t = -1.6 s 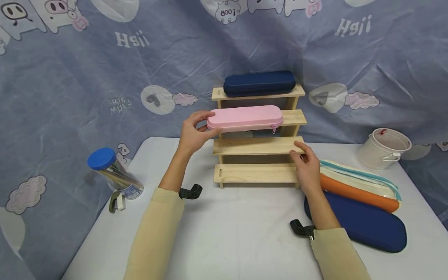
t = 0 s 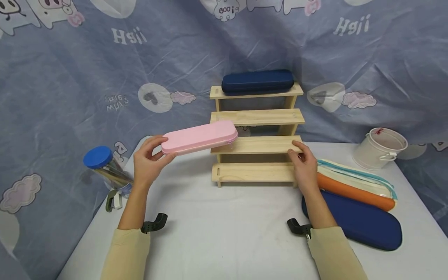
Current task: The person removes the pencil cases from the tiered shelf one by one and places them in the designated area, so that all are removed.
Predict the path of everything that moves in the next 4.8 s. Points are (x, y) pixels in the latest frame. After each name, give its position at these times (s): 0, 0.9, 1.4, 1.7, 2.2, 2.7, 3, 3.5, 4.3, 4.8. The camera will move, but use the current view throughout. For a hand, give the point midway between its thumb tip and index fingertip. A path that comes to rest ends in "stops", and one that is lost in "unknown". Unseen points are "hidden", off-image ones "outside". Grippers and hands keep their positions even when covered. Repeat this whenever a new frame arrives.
pink pencil case: (199, 138) (176, 154) (175, 157) (178, 160) (177, 165) (180, 167) (181, 168) (192, 165) stops
left hand: (175, 146) (158, 166) (158, 170) (163, 174) (165, 178) (166, 181) (166, 180) (165, 169) (174, 144) (190, 127)

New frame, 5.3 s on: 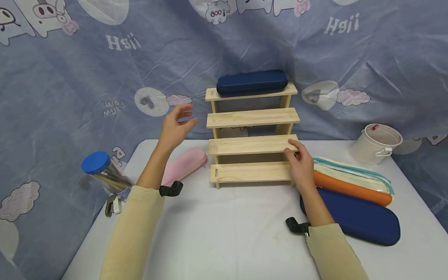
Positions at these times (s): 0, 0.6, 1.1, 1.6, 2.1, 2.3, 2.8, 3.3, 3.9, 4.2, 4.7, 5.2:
slim navy blue pencil case: (252, 82) (252, 82) (252, 82) (252, 82) (252, 82) (251, 83) (251, 83) (248, 85) (248, 95) (249, 104) (246, 115) (236, 129)
left hand: (200, 112) (211, 98) (216, 86) (217, 81) (227, 75) (230, 76) (235, 87) (233, 91) (227, 101) (227, 109) (222, 123) (213, 137)

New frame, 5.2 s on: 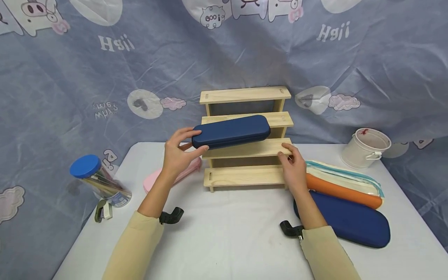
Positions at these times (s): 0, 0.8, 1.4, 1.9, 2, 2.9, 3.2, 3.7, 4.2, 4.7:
slim navy blue pencil case: (231, 132) (216, 148) (202, 157) (193, 166) (190, 167) (170, 180) (168, 183) (169, 189) (170, 195) (170, 197)
left hand: (208, 140) (194, 157) (178, 168) (169, 179) (167, 181) (148, 196) (147, 199) (150, 203) (152, 211) (153, 214)

